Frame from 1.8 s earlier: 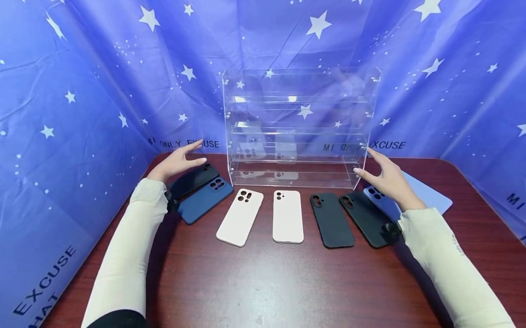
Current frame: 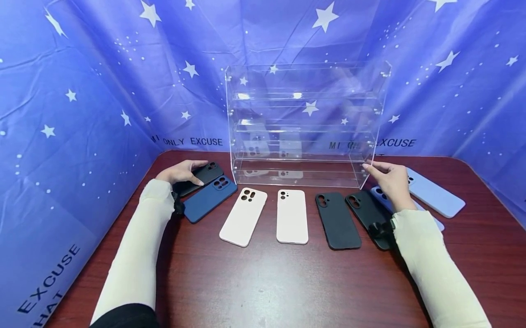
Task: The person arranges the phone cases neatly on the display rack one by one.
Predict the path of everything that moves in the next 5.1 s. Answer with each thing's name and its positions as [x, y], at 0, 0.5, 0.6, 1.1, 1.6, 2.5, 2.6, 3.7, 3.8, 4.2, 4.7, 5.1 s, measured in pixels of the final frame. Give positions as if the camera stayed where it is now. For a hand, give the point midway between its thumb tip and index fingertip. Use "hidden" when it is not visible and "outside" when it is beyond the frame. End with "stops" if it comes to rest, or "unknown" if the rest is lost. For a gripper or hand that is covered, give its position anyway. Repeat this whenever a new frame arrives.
black phone case with square camera cutout: [198, 179] [200, 177] [200, 177] [198, 177] [195, 162] [248, 123] [261, 116] [341, 46] [339, 41] [341, 28] [341, 39] [337, 40]
left hand: [207, 173] [207, 166] [208, 164] [209, 165] [203, 151] [243, 115] [256, 107] [328, 34] [325, 33] [327, 21] stops

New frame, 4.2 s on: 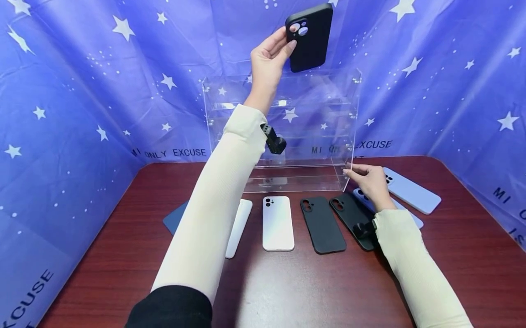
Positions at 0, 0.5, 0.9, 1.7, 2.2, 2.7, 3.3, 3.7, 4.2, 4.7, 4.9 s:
black phone case with square camera cutout: [310, 38] [312, 48] [309, 49] [306, 68] stops
left hand: [297, 32] [300, 36] [301, 33] [298, 52] [286, 52] [255, 80] [225, 146] [214, 175] [209, 185] [208, 191] [210, 194]

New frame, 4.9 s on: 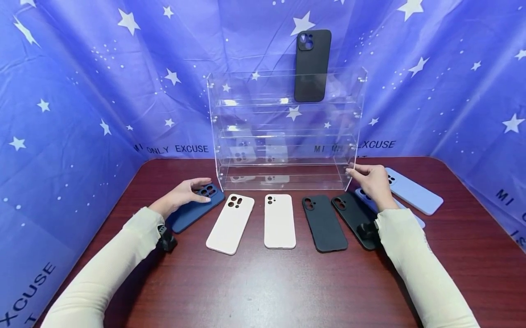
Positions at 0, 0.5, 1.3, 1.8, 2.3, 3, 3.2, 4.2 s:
navy blue phone case: [196, 208] [196, 207] [197, 207] [194, 207] [182, 179] [196, 114] [204, 96] [230, 39]
left hand: [213, 190] [214, 194] [215, 189] [211, 182] [198, 151] [193, 80] [197, 64] outside

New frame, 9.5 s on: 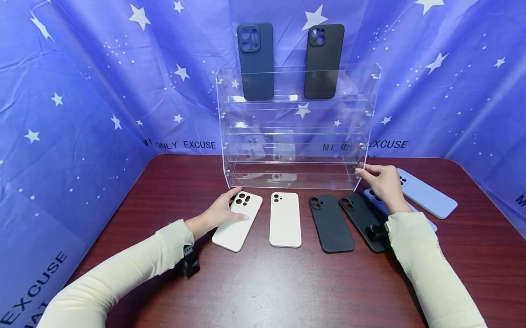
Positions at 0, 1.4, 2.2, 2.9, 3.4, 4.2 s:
white phone case with large camera cutouts: [238, 221] [233, 220] [255, 190] [306, 103] [308, 61] [316, 86]
left hand: [248, 202] [241, 190] [264, 159] [297, 71] [292, 35] [306, 58]

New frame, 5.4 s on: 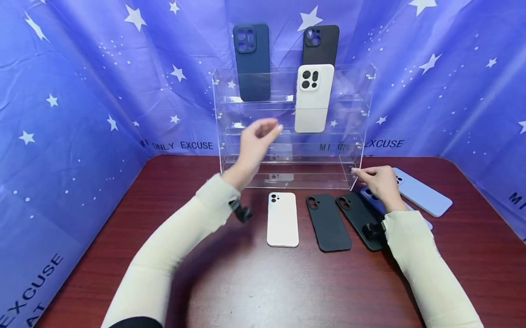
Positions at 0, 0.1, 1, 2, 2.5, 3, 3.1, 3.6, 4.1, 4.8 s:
white phone case with two small lens holes: [283, 220] [283, 220] [283, 220] [283, 219] [281, 217] [275, 215] [274, 214] [274, 201] [261, 122] [249, 68]
left hand: [284, 124] [282, 146] [284, 199] [290, 201] [283, 195] [275, 188] [274, 187] [270, 171] [247, 93] [231, 43]

